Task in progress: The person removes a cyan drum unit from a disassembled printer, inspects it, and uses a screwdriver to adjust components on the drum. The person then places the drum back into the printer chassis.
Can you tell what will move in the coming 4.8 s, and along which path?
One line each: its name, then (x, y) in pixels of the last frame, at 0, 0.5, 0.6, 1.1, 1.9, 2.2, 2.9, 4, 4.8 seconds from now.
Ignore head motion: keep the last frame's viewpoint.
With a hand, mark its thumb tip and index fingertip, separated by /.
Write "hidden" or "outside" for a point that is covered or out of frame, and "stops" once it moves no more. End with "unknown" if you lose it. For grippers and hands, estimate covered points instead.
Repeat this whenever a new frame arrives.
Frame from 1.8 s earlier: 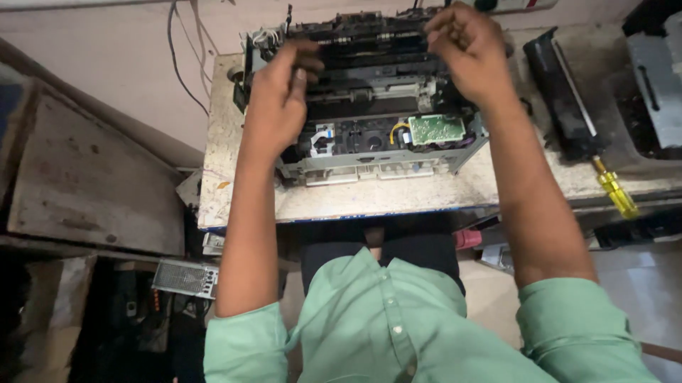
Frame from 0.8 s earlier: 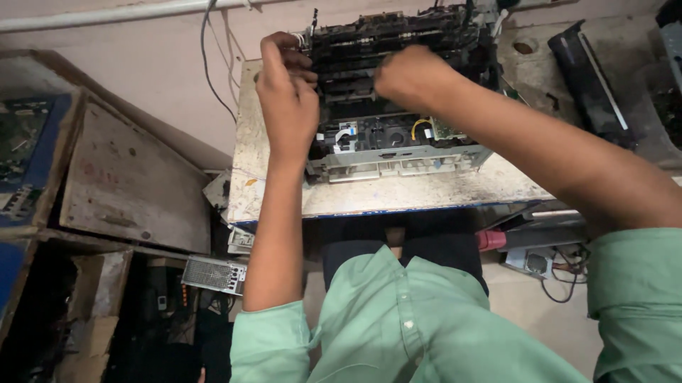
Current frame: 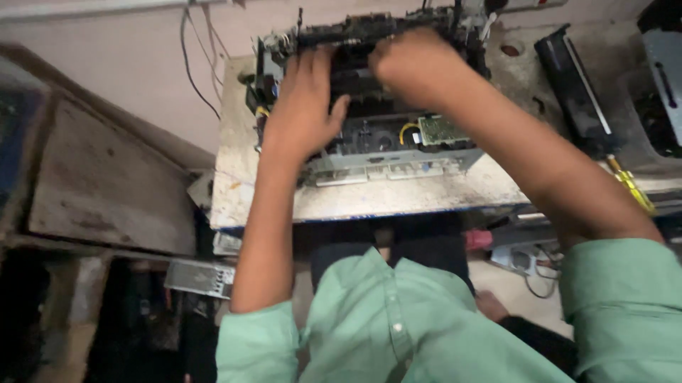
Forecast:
cyan drum unit in dark housing: (360, 72) (368, 67) (372, 64) (390, 184) (372, 133) (368, 130) (357, 118) (344, 160) (341, 165)
disassembled printer chassis: (368, 101) (368, 101) (368, 101) (368, 101) (360, 64) (352, 60) stops
left hand: (343, 100)/(328, 48) (354, 96)/(332, 42) (350, 88)/(330, 43) (368, 195)/(360, 174) (344, 155)/(341, 122) (343, 152)/(338, 119) (381, 146)/(351, 128) (348, 173)/(347, 137) (338, 164)/(337, 145)
right hand: (389, 79)/(387, 69) (400, 70)/(392, 52) (409, 62)/(403, 41) (434, 180)/(419, 164) (408, 128)/(392, 115) (404, 117)/(389, 109) (398, 113)/(395, 105) (402, 143)/(399, 114) (405, 144)/(391, 125)

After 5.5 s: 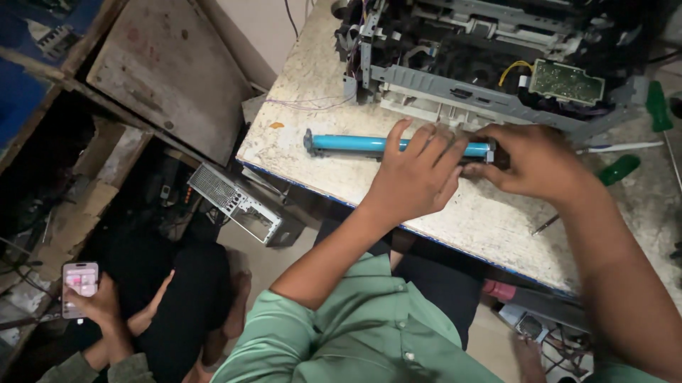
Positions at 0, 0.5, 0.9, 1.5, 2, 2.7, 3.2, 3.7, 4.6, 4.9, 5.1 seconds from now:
cyan drum unit in dark housing: (396, 146) (397, 140) (401, 141) (394, 143) (392, 145) (382, 151) (386, 158) (386, 156) (382, 154) (388, 156) (387, 157)
left hand: (457, 173)/(462, 139) (455, 175)/(463, 143) (454, 180)/(466, 154) (449, 168)/(453, 135) (443, 163)/(452, 137) (437, 163)/(442, 134) (439, 166)/(443, 130) (439, 166)/(444, 128) (307, 143)/(300, 147) (327, 172)/(313, 153) (327, 179)/(314, 155)
right hand: (474, 174)/(477, 138) (473, 172)/(479, 136) (473, 182)/(476, 132) (480, 174)/(472, 125) (482, 178)/(479, 145) (467, 176)/(471, 136) (465, 164)/(467, 127) stops

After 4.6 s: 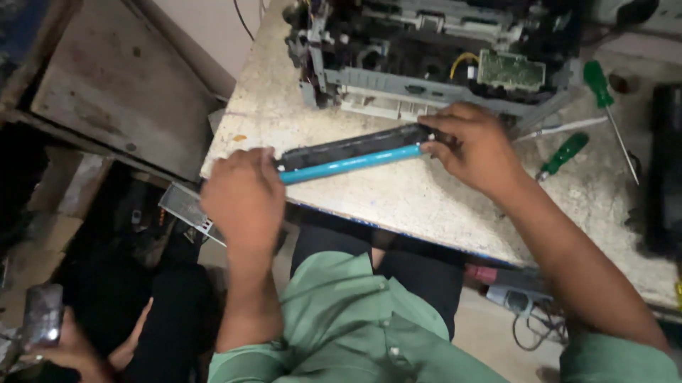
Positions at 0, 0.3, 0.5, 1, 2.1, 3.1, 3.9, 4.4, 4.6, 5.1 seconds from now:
cyan drum unit in dark housing: (346, 155) (352, 156) (352, 158) (359, 155) (363, 165) (365, 169) (364, 165) (359, 171) (363, 169) (350, 177)
left hand: (269, 152)/(263, 157) (294, 179)/(276, 161) (294, 186)/(278, 164) (286, 160)/(279, 149) (299, 184)/(285, 167) (281, 197)/(286, 154) (276, 197)/(280, 147) (288, 187)/(290, 150) (290, 180)/(289, 147) (398, 188)/(393, 148)
right hand: (424, 150)/(421, 120) (427, 152)/(422, 123) (428, 153)/(422, 121) (433, 135)/(427, 126) (433, 138)/(427, 128) (438, 138)/(429, 127) (439, 138)/(429, 126) (443, 163)/(425, 140) (446, 172)/(422, 143) (437, 189)/(412, 138)

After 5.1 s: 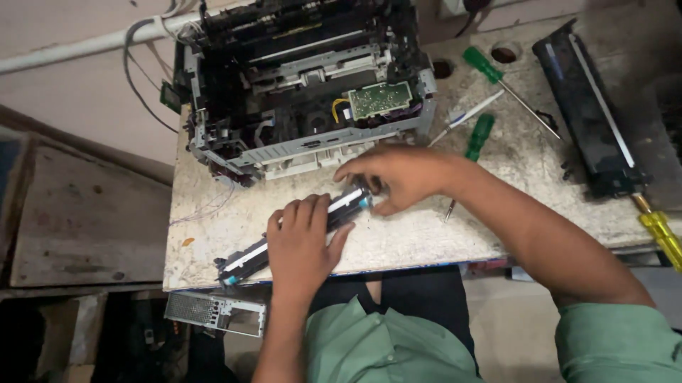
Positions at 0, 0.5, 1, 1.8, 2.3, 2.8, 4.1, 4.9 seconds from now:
cyan drum unit in dark housing: (295, 236) (288, 241) (274, 221) (267, 213) (242, 238) (255, 221) (300, 200) (361, 216)
left hand: (345, 228)/(322, 195) (319, 233)/(311, 202) (322, 227)/(309, 203) (340, 225)/(311, 185) (302, 245)/(267, 214) (329, 224)/(297, 194) (250, 250)/(192, 280) (362, 261)/(302, 324)
right hand: (380, 214)/(338, 179) (369, 233)/(333, 194) (356, 231)/(341, 200) (340, 186)/(331, 183) (359, 195)/(343, 187) (352, 224)/(330, 176) (371, 177)/(351, 151) (376, 176)/(345, 165)

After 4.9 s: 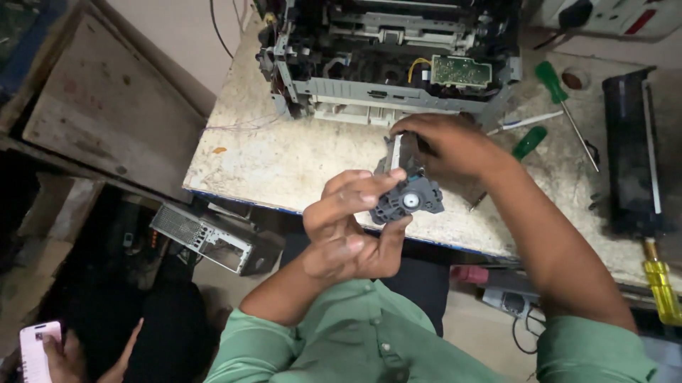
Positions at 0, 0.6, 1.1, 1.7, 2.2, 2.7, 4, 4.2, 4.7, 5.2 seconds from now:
cyan drum unit in dark housing: (405, 179) (329, 149) (336, 147) (335, 148) (332, 157) (331, 169) (328, 176) stops
green-handled screwdriver: (516, 155) (516, 155) (516, 155) (516, 155) (516, 155) (516, 155) (516, 155) (516, 155) (516, 155) (529, 162)
long green-handled screwdriver: (566, 113) (566, 113) (566, 113) (566, 113) (566, 113) (566, 113) (566, 113) (562, 101) (569, 97) (565, 116)
left hand: (411, 210)/(355, 239) (247, 160)/(228, 136) (263, 156)/(245, 128) (271, 151)/(234, 135) (321, 165)/(304, 144) (370, 180)/(372, 152) (376, 174)/(366, 171) (376, 177)/(366, 171) (383, 193)/(378, 174) (384, 193)/(382, 171)
right hand: (417, 154)/(394, 133) (406, 169)/(403, 136) (402, 168)/(402, 136) (401, 171)/(402, 128) (400, 168)/(401, 130) (413, 192)/(400, 133) (594, 127)/(598, 110) (570, 120)/(573, 101) (526, 135)/(553, 131) (540, 136)/(542, 129)

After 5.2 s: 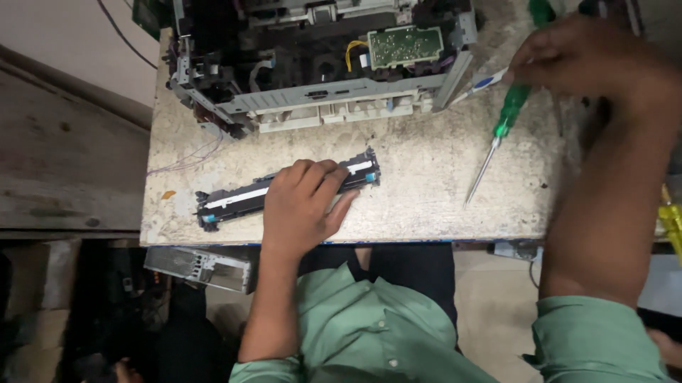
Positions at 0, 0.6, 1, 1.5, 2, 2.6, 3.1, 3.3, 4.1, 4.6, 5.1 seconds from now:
cyan drum unit in dark housing: (289, 190) (283, 197) (283, 199) (284, 198) (282, 193) (267, 199) (276, 191) (285, 177) (295, 168) stops
green-handled screwdriver: (501, 131) (394, 135) (382, 130) (388, 120) (388, 116) (376, 134) (355, 170) (352, 154) (361, 140) (358, 146) (362, 151)
left hand: (354, 194)/(344, 171) (347, 185)/(342, 168) (333, 184)/(347, 160) (359, 193)/(341, 155) (346, 193)/(350, 176) (339, 195)/(330, 215) (348, 196)/(343, 200) (328, 198)/(298, 194) (283, 177)/(279, 162) (282, 177)/(251, 151) (290, 186)/(268, 153)
right hand: (515, 81)/(516, 72) (465, 85)/(473, 66) (396, 134)/(396, 101) (400, 116)/(405, 71) (393, 112)/(404, 66) (393, 142)/(383, 108) (366, 179)/(358, 158) (368, 160)/(362, 135) (400, 148)/(384, 124) stops

